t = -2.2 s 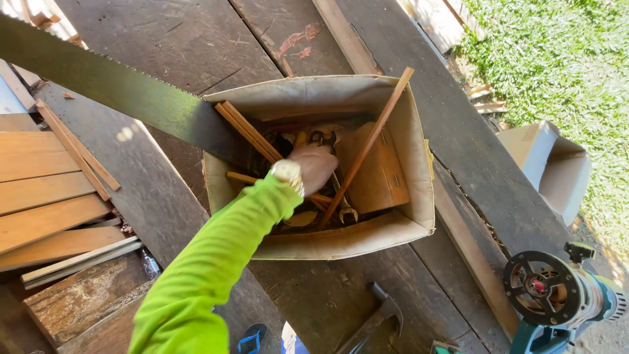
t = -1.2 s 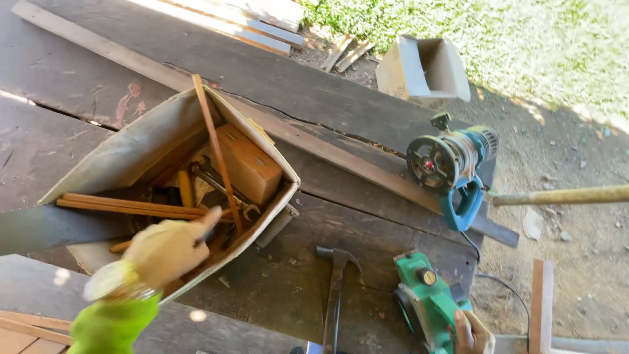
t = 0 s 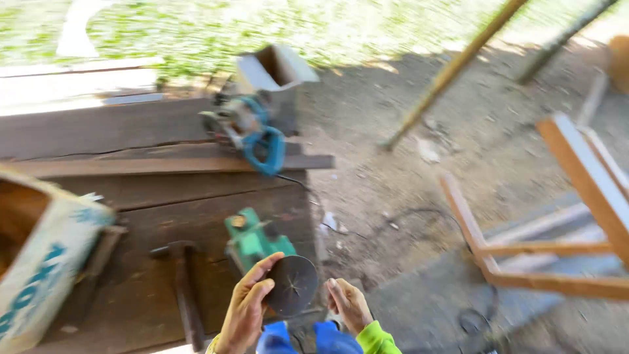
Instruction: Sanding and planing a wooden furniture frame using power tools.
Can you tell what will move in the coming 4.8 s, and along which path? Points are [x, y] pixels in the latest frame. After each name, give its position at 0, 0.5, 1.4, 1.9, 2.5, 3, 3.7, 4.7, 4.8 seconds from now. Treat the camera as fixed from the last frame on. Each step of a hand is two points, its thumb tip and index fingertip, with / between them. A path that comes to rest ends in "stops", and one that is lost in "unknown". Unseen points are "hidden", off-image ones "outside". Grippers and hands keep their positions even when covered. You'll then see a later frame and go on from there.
black sanding disc: [292, 284] outside outside outside outside outside outside outside outside
left hand: [271, 285]/[283, 260] outside outside outside outside outside outside outside outside
right hand: [333, 283]/[329, 289] outside outside outside outside outside outside outside outside

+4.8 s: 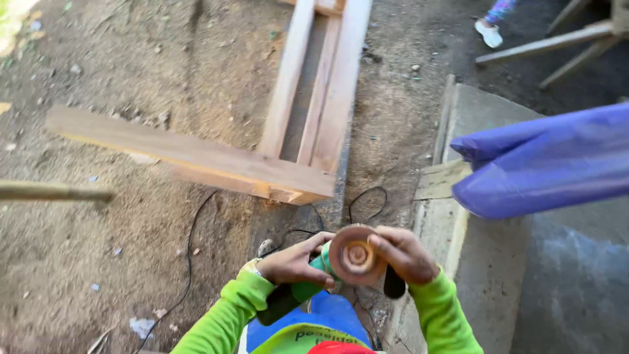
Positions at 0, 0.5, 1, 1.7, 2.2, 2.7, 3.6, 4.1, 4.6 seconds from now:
black sanding disc: [394, 283] [335, 199] [308, 178] [302, 168] [296, 160] [301, 167] stops
green angle grinder: [307, 283] [241, 270] [242, 275] [261, 267] [264, 265] [255, 251] [264, 253] [267, 245] [266, 243]
worn reddish-brown sanding disc: [358, 255] [248, 217] [225, 218] [243, 214] [249, 210] [266, 227] [278, 231] [281, 225] [282, 223]
yellow backing pad: hidden hidden hidden hidden hidden [266, 229] [279, 232] [281, 227] [281, 224]
left hand: [331, 285]/[345, 243] [253, 253]/[244, 225] [238, 245]/[233, 232] [261, 241]/[244, 228] [268, 241]/[245, 220] [268, 254]/[230, 231] [279, 263]/[244, 236] [278, 254]/[245, 230] [275, 249]/[243, 225]
right hand: [372, 242]/[366, 247] [338, 156]/[332, 176] [301, 142]/[310, 143] [295, 138]/[298, 134] [299, 161]/[301, 157] [271, 207]/[268, 222] [276, 220]/[271, 230] [280, 206]/[275, 220] [281, 206]/[270, 217]

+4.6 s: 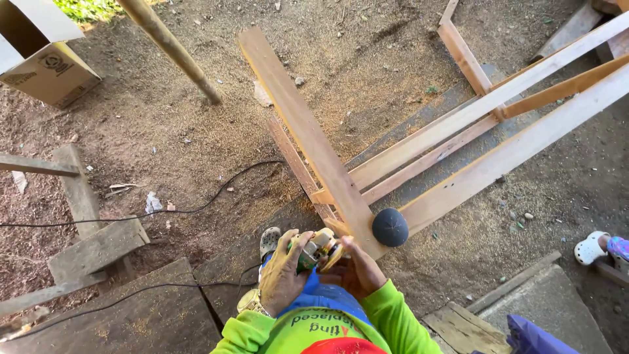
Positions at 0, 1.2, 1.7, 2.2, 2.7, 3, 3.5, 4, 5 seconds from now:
green angle grinder: [308, 256] [312, 256] [315, 251] [285, 275] [295, 278] [287, 264] [289, 261] [288, 248] [286, 237]
worn reddish-brown sanding disc: [335, 256] hidden hidden [329, 237] [339, 240] [319, 213] [322, 217] [326, 209] hidden
yellow backing pad: [332, 255] [341, 249] [349, 245] [325, 236] [335, 239] [315, 212] [318, 216] [323, 208] [333, 212]
left hand: [312, 268]/[309, 230] [316, 269]/[309, 231] [316, 269]/[313, 230] [312, 266]/[302, 221] [320, 271]/[320, 227] [309, 249]/[301, 211] [312, 247]/[303, 209] [311, 236]/[300, 196] [296, 211]/[316, 208]
right hand: [345, 241]/[326, 238] [345, 242]/[330, 227] [335, 262]/[348, 218] [364, 223]/[350, 208] [353, 212]/[350, 199] [345, 208]/[344, 194] [316, 230]/[329, 189] [322, 203]/[334, 184] [329, 224]/[335, 185]

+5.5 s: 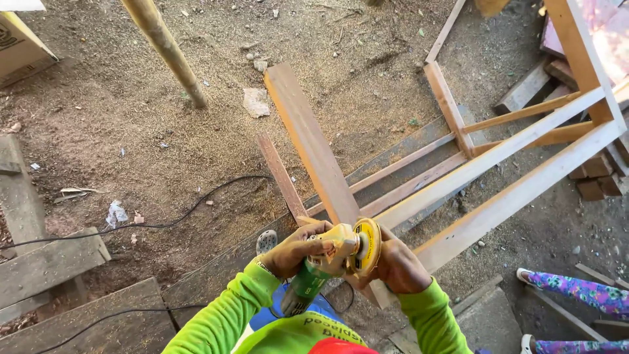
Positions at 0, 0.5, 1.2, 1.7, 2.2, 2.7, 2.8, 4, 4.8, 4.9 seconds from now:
green angle grinder: [313, 272] [312, 267] [305, 266] [305, 268] [308, 266] [313, 257] [314, 260] [323, 269] [326, 272] [328, 274]
worn reddish-brown sanding disc: hidden hidden [342, 227] [341, 229] [344, 228] [347, 220] [351, 223] [366, 235] stops
yellow backing pad: [366, 247] [359, 237] [339, 228] [337, 229] [340, 229] [341, 219] [346, 223] [357, 234] hidden hidden
left hand: [328, 246]/[341, 239] [314, 235]/[339, 227] [298, 223]/[330, 224] [298, 221]/[330, 225] [303, 218]/[333, 227] [307, 211]/[336, 222] [311, 211]/[341, 223] [325, 217]/[349, 232] [324, 221]/[347, 227] [323, 220]/[342, 225]
right hand: [390, 251]/[364, 219] [359, 265]/[369, 207] [403, 203]/[378, 192] [347, 229]/[343, 226] [350, 234]/[348, 224] [351, 226]/[353, 214] [352, 228]/[355, 218] [365, 243]/[376, 229] [369, 248]/[375, 230] [370, 246]/[377, 231]

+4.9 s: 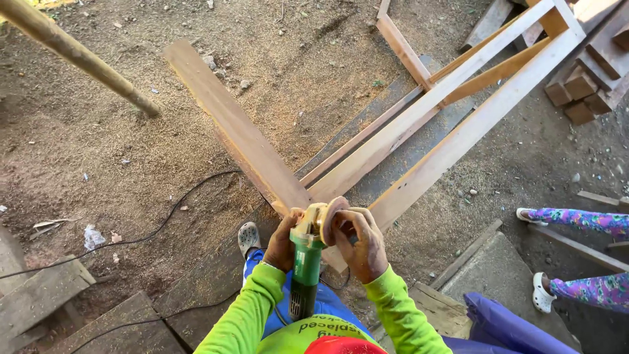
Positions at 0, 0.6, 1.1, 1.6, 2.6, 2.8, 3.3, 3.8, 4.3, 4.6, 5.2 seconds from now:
black sanding disc: [351, 241] [351, 241] [351, 241] [351, 241] [351, 241] [351, 241] [351, 241] [351, 241] [356, 242] [355, 241] [354, 228]
green angle grinder: [307, 264] [307, 263] [308, 260] [309, 250] [313, 220] [310, 215] [316, 206] stops
worn reddish-brown sanding disc: [334, 220] [336, 218] [332, 216] [377, 197] [407, 216] [416, 203] [417, 187] [424, 192] stops
yellow backing pad: hidden hidden hidden [374, 199] [414, 209] stops
left hand: [292, 212]/[312, 212] [322, 238]/[313, 212] [316, 232]/[317, 212] [319, 227]/[315, 206] [321, 198]/[312, 180] [315, 192]/[305, 176] [331, 205]/[308, 171] [333, 207]/[309, 175] [332, 214]/[308, 180] [331, 212]/[312, 184] [356, 226]/[356, 212]
right hand: [335, 230]/[339, 214] [339, 224]/[341, 213] [365, 213]/[360, 210] [390, 208]/[386, 210] [417, 230]/[415, 233] [428, 215]/[424, 220] [422, 198]/[417, 206] [383, 233]/[381, 245] [365, 243]/[371, 252] [364, 244]/[374, 252] [384, 229]/[383, 233]

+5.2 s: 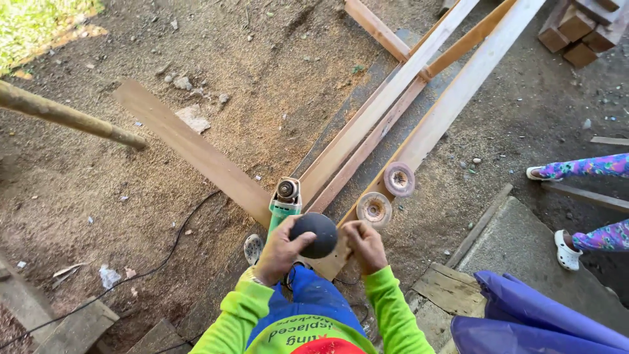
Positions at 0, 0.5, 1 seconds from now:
black sanding disc: [314, 235] [262, 233] [219, 215]
yellow backing pad: [374, 209] [353, 198] [257, 194]
left hand: [312, 235]/[312, 219] [254, 231]/[257, 216] [208, 214]/[210, 200]
right hand: [350, 227]/[352, 230] [367, 200]/[364, 206] [282, 186]/[288, 194]

